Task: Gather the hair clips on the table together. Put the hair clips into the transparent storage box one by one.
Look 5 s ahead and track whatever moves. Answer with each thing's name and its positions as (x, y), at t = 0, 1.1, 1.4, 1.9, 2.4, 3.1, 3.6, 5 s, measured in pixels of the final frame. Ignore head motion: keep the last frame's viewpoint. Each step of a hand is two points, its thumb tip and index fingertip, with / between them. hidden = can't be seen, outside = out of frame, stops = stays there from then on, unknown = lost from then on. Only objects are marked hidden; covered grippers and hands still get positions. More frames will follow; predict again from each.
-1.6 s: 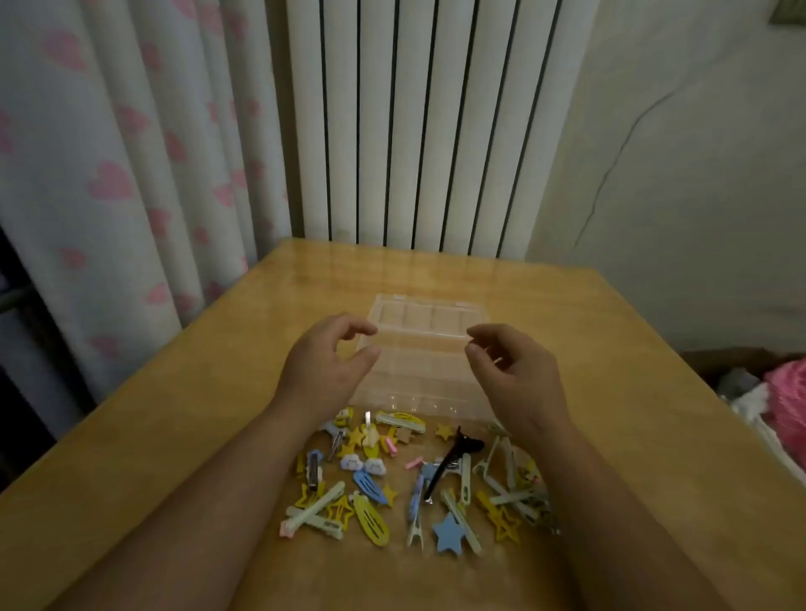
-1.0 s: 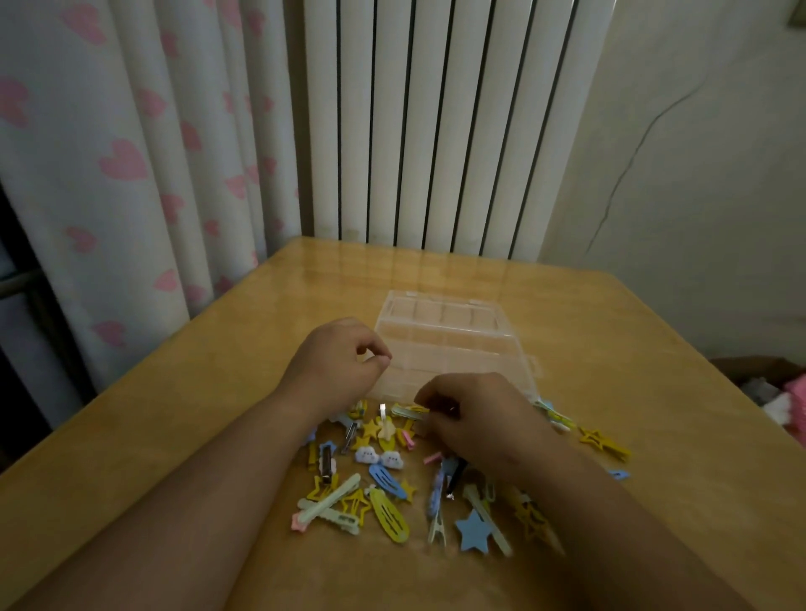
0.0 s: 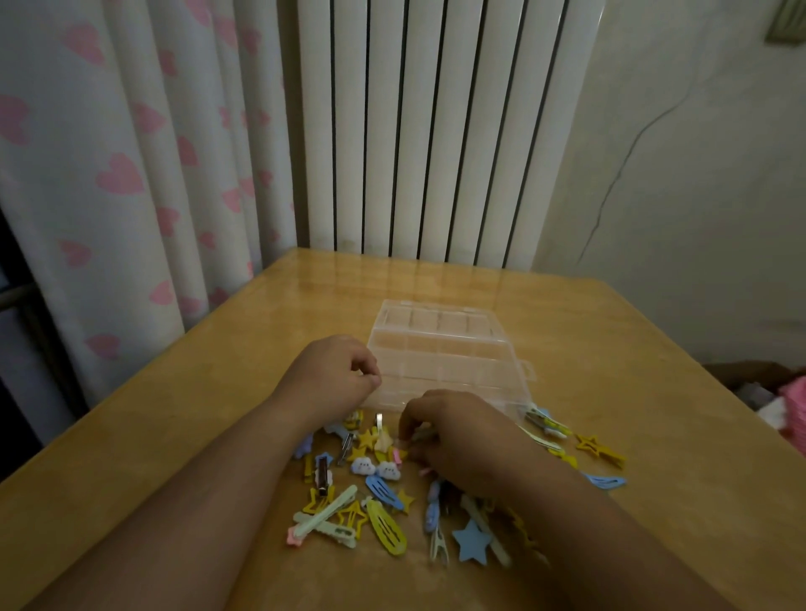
long black hair clip: (469, 471) (469, 471) (469, 471) (469, 471) (469, 471) (464, 486) (452, 455) (433, 457)
large blue star hair clip: (471, 542) (471, 542) (471, 542) (471, 542) (471, 542) (472, 542) (446, 528) (445, 540)
pale green clip with pink star: (322, 514) (326, 518) (384, 517) stops
yellow oval snap clip: (385, 528) (385, 528) (385, 528) (385, 528) (385, 528) (393, 539) (407, 511) (413, 543)
white double cloud hair clip: (375, 469) (398, 484) (398, 485) (398, 485) (398, 485) (400, 492) hidden (395, 488)
pale green clip with blue bow: (435, 518) (435, 518) (435, 518) (435, 518) (435, 518) (433, 519) (424, 507) (427, 534)
periwinkle star hair clip: (302, 447) (302, 447) (302, 447) (302, 447) (302, 447) (373, 466) hidden (382, 447)
left hand: (380, 374)/(380, 380) (408, 451)/(411, 423) (408, 388)/(410, 369) (405, 392)/(396, 384) (380, 393)/(396, 372) (413, 536)/(403, 416) (447, 563)/(429, 417) (387, 370)/(402, 368)
right hand: (414, 440)/(395, 427) (543, 457)/(514, 430) (538, 412)/(532, 395) (551, 440)/(534, 446) (523, 446)/(491, 442) (536, 548)/(525, 439) (441, 575)/(441, 432) (453, 496)/(437, 446)

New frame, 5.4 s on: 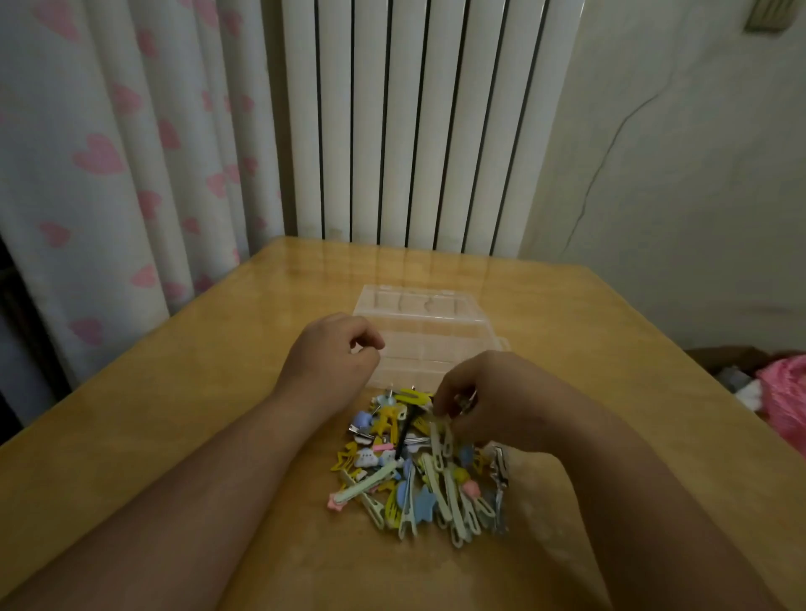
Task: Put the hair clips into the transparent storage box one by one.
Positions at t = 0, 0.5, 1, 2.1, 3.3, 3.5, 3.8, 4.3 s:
pale green clip with blue ornament: (448, 426) (456, 344) (432, 372) stops
left hand: (369, 347)/(384, 345) (362, 342)/(371, 338) (364, 343)/(370, 344) (366, 345)/(373, 347) (364, 347)/(367, 353) stops
right hand: (451, 422)/(431, 416) (467, 340)/(459, 340) (449, 343)/(433, 342) (482, 444)/(448, 404) (430, 442)/(454, 428) (441, 441)/(448, 430) (460, 446)/(461, 430) (459, 436)/(460, 427)

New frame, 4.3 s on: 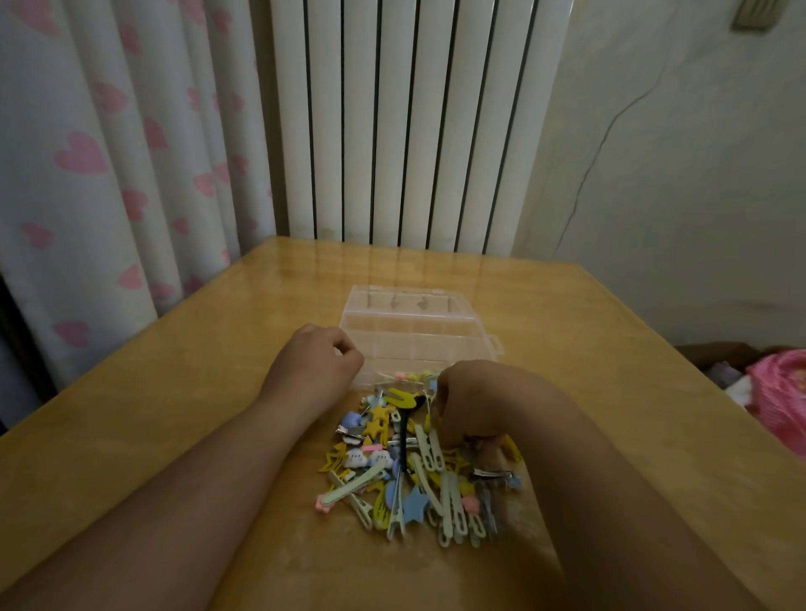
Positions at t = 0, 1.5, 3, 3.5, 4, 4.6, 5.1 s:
long black hair clip: (404, 433) (402, 446) (451, 433) stops
light blue bone hair clip: hidden hidden (376, 413) (376, 413) (376, 413) (382, 415) (408, 333)
right hand: (449, 435)/(450, 426) (371, 418)/(366, 383) (466, 338)/(443, 329) (420, 349)/(406, 347) (392, 414)/(359, 393) (396, 403)/(368, 400) (415, 336)/(401, 323)

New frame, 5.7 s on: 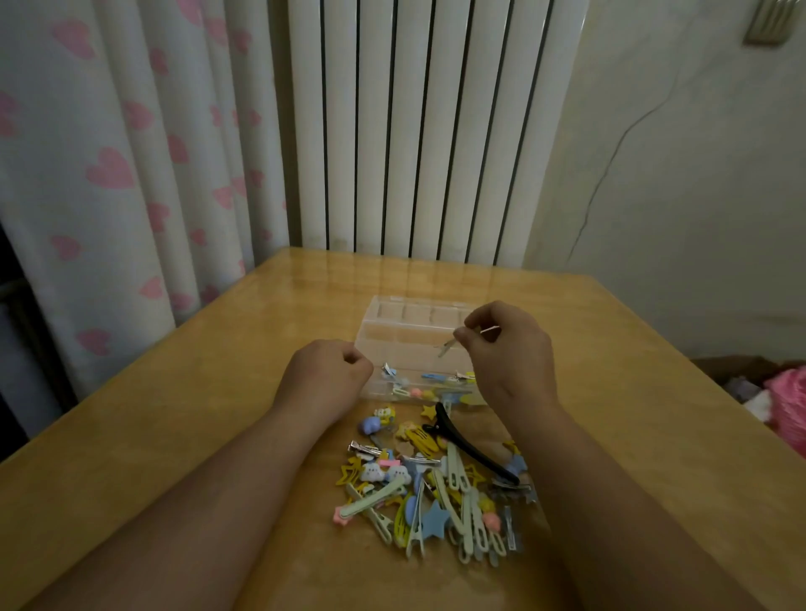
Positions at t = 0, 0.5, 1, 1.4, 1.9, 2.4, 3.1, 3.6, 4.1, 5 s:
periwinkle star hair clip: (370, 426) (370, 426) (370, 430) (384, 427) (441, 325) (420, 378) (420, 378) hidden hidden hidden
right hand: (460, 323)/(463, 322) (406, 386)/(382, 379) (378, 429)/(349, 420) (382, 436)/(374, 415) (433, 330)/(442, 314) (439, 359)/(424, 355) (374, 470)/(338, 454) (402, 394)/(390, 391) (456, 325)/(447, 319) (447, 356)/(433, 355)

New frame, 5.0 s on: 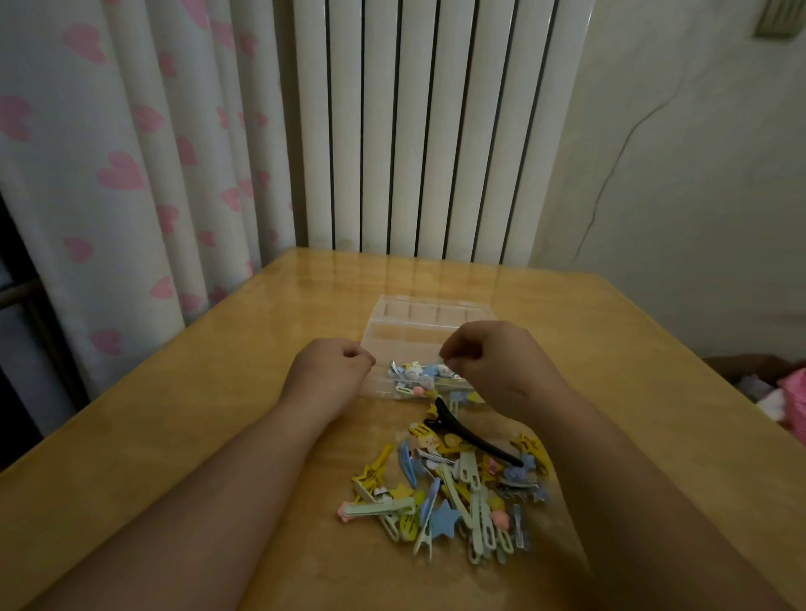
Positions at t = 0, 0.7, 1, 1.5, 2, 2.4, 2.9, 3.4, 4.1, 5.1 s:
pale green clip with pink star: (375, 509) (375, 509) (375, 509) (375, 509) (375, 509) (375, 509) (375, 509) (375, 509) (378, 473) (467, 326)
blue oval snap clip: (407, 462) (407, 462) (403, 453) (416, 416) (464, 334) (446, 366) hidden hidden hidden hidden
yellow open star snap clip: (370, 476) (370, 476) (370, 476) (370, 476) (370, 476) (370, 476) (370, 476) (370, 476) (369, 496) (370, 490)
right hand: (453, 354)/(440, 353) (398, 476)/(385, 424) (400, 480)/(383, 440) (414, 425)/(399, 429) (450, 331)/(437, 332) (469, 344)/(457, 330) (436, 379)/(428, 376) (401, 487)/(371, 438) (378, 480)/(367, 466) (459, 328)/(460, 326)

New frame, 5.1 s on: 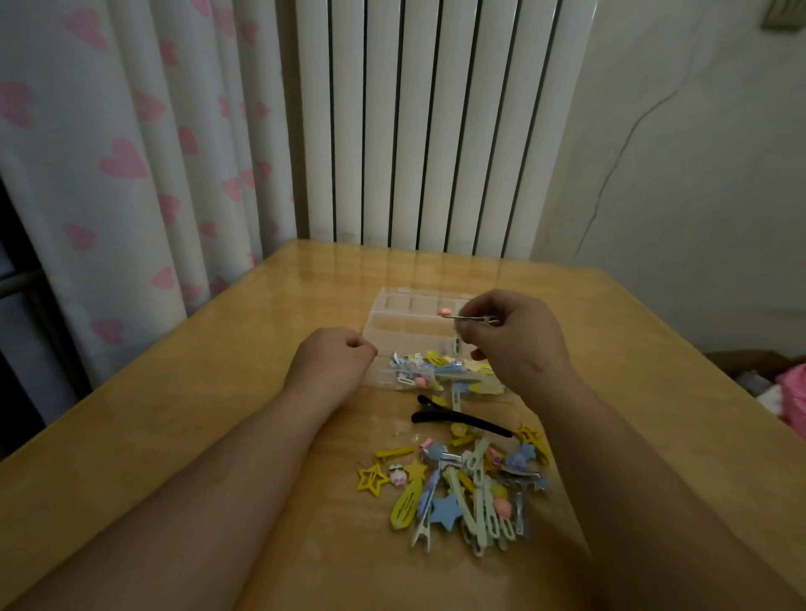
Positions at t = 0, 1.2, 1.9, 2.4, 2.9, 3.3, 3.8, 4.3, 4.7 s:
pale green clip with pink star: (470, 317) (449, 371) (449, 371) (449, 371) (449, 371) (449, 371) hidden hidden hidden
yellow oval snap clip: (405, 504) (405, 504) (388, 509) (393, 513) (381, 506) (395, 509) stops
pale green clip with blue bow: (426, 506) (426, 506) (399, 500) (395, 492) (396, 501) (380, 503) (401, 409) (463, 338) hidden
right hand: (462, 319)/(463, 317) (433, 505)/(359, 442) (415, 484)/(371, 472) (399, 496)/(385, 475) (401, 511)/(359, 476) (388, 505)/(377, 481) (407, 421)/(406, 403) (455, 343)/(458, 326) (446, 376)/(437, 372)

